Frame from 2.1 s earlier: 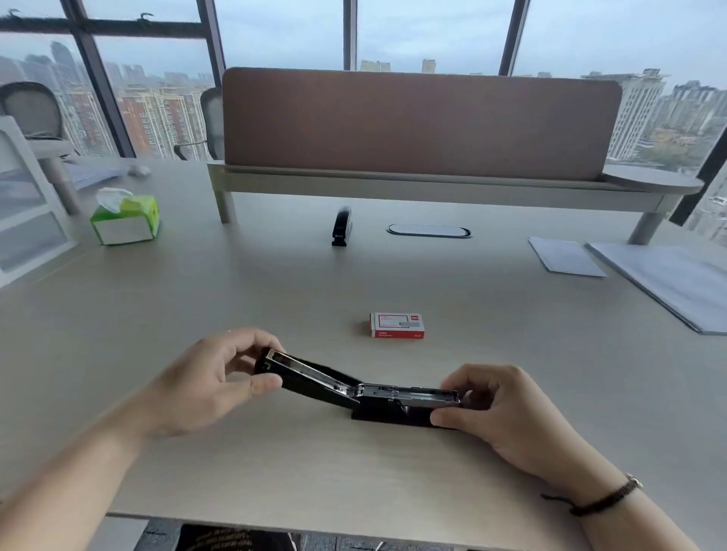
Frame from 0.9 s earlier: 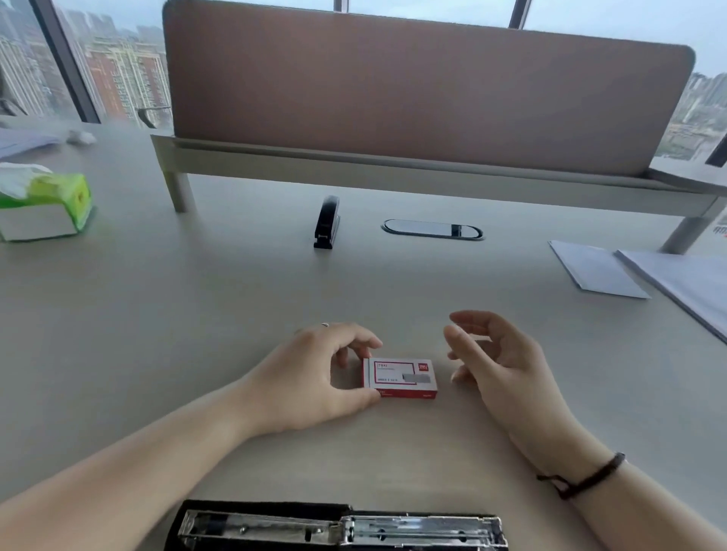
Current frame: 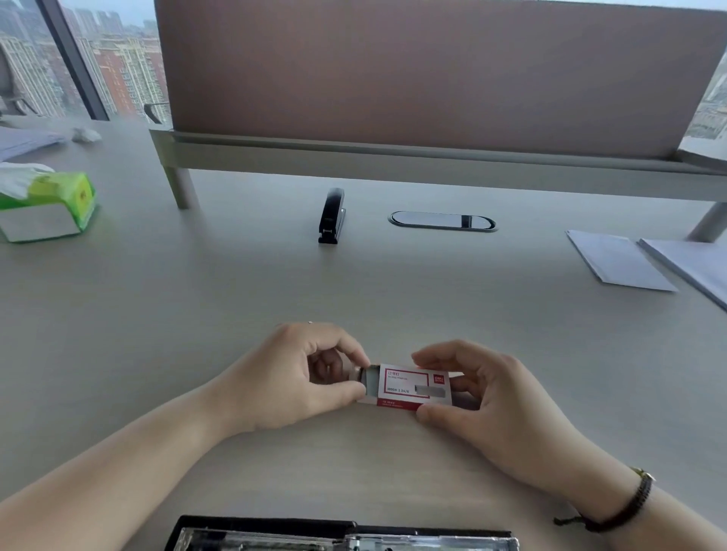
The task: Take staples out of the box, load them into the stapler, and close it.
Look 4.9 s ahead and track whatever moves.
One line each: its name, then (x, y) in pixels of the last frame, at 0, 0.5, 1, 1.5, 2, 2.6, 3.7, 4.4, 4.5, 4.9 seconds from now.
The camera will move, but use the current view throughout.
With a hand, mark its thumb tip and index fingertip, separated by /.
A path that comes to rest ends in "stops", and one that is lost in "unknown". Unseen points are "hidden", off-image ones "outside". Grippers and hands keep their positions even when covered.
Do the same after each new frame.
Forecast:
black stapler: (345, 537) (345, 537) (345, 537) (345, 537) (345, 537) (345, 537) (345, 537) (410, 542) (412, 542) (418, 542)
strip of staples: hidden hidden (368, 373) (348, 361) (367, 377) (390, 368) (471, 547) (483, 546) (493, 548) (489, 548)
left hand: (361, 391)/(368, 370) (370, 372)/(353, 385) (370, 374)/(352, 383) (341, 354)/(340, 365) (367, 372)/(364, 373) (393, 363)/(385, 371) outside/(467, 541) outside outside outside/(450, 542)
right hand: (422, 412)/(413, 365) (421, 410)/(413, 367) (420, 408)/(411, 369) (422, 411)/(421, 367) (412, 408)/(410, 371) (389, 395)/(392, 395) outside outside outside outside

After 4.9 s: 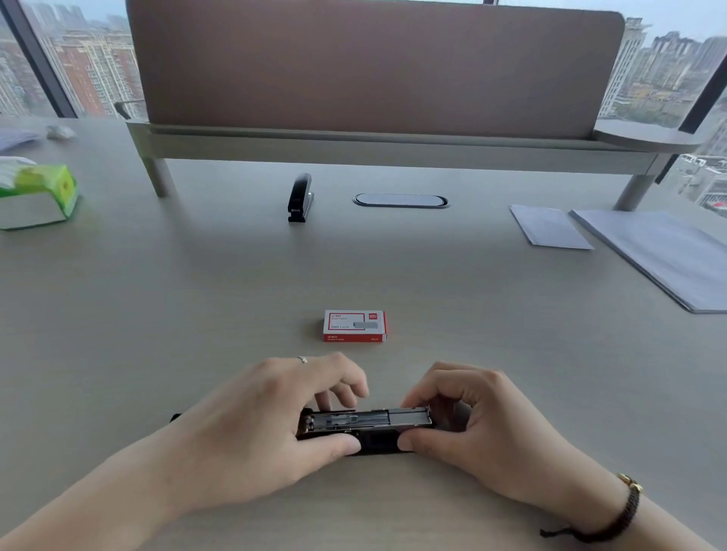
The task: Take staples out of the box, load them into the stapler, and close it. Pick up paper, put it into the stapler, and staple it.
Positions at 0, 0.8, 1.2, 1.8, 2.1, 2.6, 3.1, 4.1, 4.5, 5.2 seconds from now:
black stapler: (361, 431) (357, 428) (370, 406) (379, 417) (380, 419) (378, 417) (366, 427) stops
small white paper: (549, 227) (549, 227) (549, 227) (549, 227) (549, 227) (549, 227) (549, 227) (551, 219) (555, 218) (571, 189)
left hand: (360, 448)/(368, 398) (336, 417)/(355, 349) (398, 445)/(407, 381) (404, 434)/(408, 396) (407, 440)/(410, 411) (406, 436)/(409, 402) (424, 281)/(425, 288) (518, 217)/(524, 220) (542, 228)/(532, 220) (549, 203)/(540, 200)
right hand: (401, 446)/(402, 418) (394, 446)/(406, 430) (396, 444)/(410, 430) (416, 412)/(404, 392) (420, 411)/(410, 405) (420, 400)/(409, 397) (476, 315)/(475, 312) (547, 236)/(558, 243) (550, 235)/(559, 243) (570, 212)/(588, 207)

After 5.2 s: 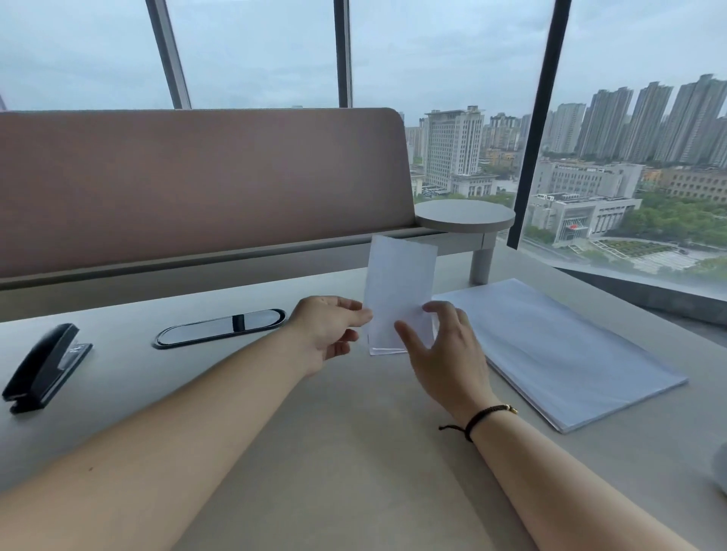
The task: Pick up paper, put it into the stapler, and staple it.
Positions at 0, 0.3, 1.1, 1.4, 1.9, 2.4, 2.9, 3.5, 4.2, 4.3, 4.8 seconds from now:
small white paper: (400, 290) (335, 279) outside outside outside outside outside outside outside outside outside
left hand: (374, 315)/(365, 311) (299, 318)/(289, 312) outside outside outside outside outside outside outside outside outside
right hand: (399, 323)/(422, 307) (366, 307)/(367, 308) outside outside outside outside outside outside outside outside outside

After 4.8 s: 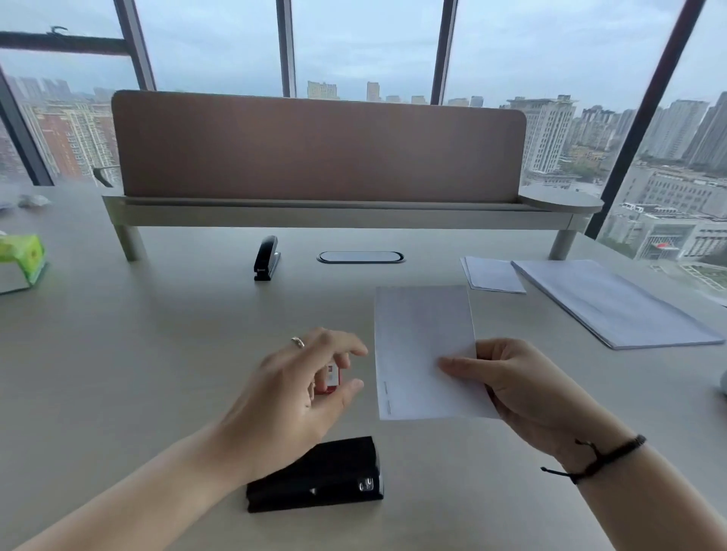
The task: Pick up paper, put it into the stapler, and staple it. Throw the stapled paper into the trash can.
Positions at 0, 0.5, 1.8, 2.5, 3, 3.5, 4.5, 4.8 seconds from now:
small white paper: (431, 353) (355, 327) (346, 357) (670, 460) outside outside outside outside
left hand: (359, 382)/(363, 358) (304, 344)/(307, 349) (298, 348)/(302, 351) (572, 392)/(575, 401) outside outside outside outside
right hand: (443, 364)/(429, 367) (393, 300)/(377, 321) (361, 354)/(348, 359) (717, 462)/(704, 477) outside outside outside outside

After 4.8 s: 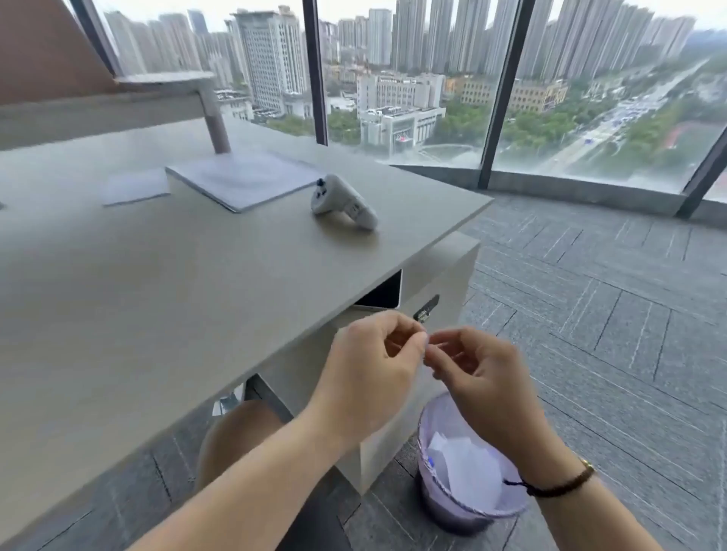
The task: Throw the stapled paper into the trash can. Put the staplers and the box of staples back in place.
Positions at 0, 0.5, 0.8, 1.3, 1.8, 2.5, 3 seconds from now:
left hand: (422, 335)/(427, 343) outside outside outside outside outside outside
right hand: (422, 350)/(421, 351) outside outside outside outside outside outside

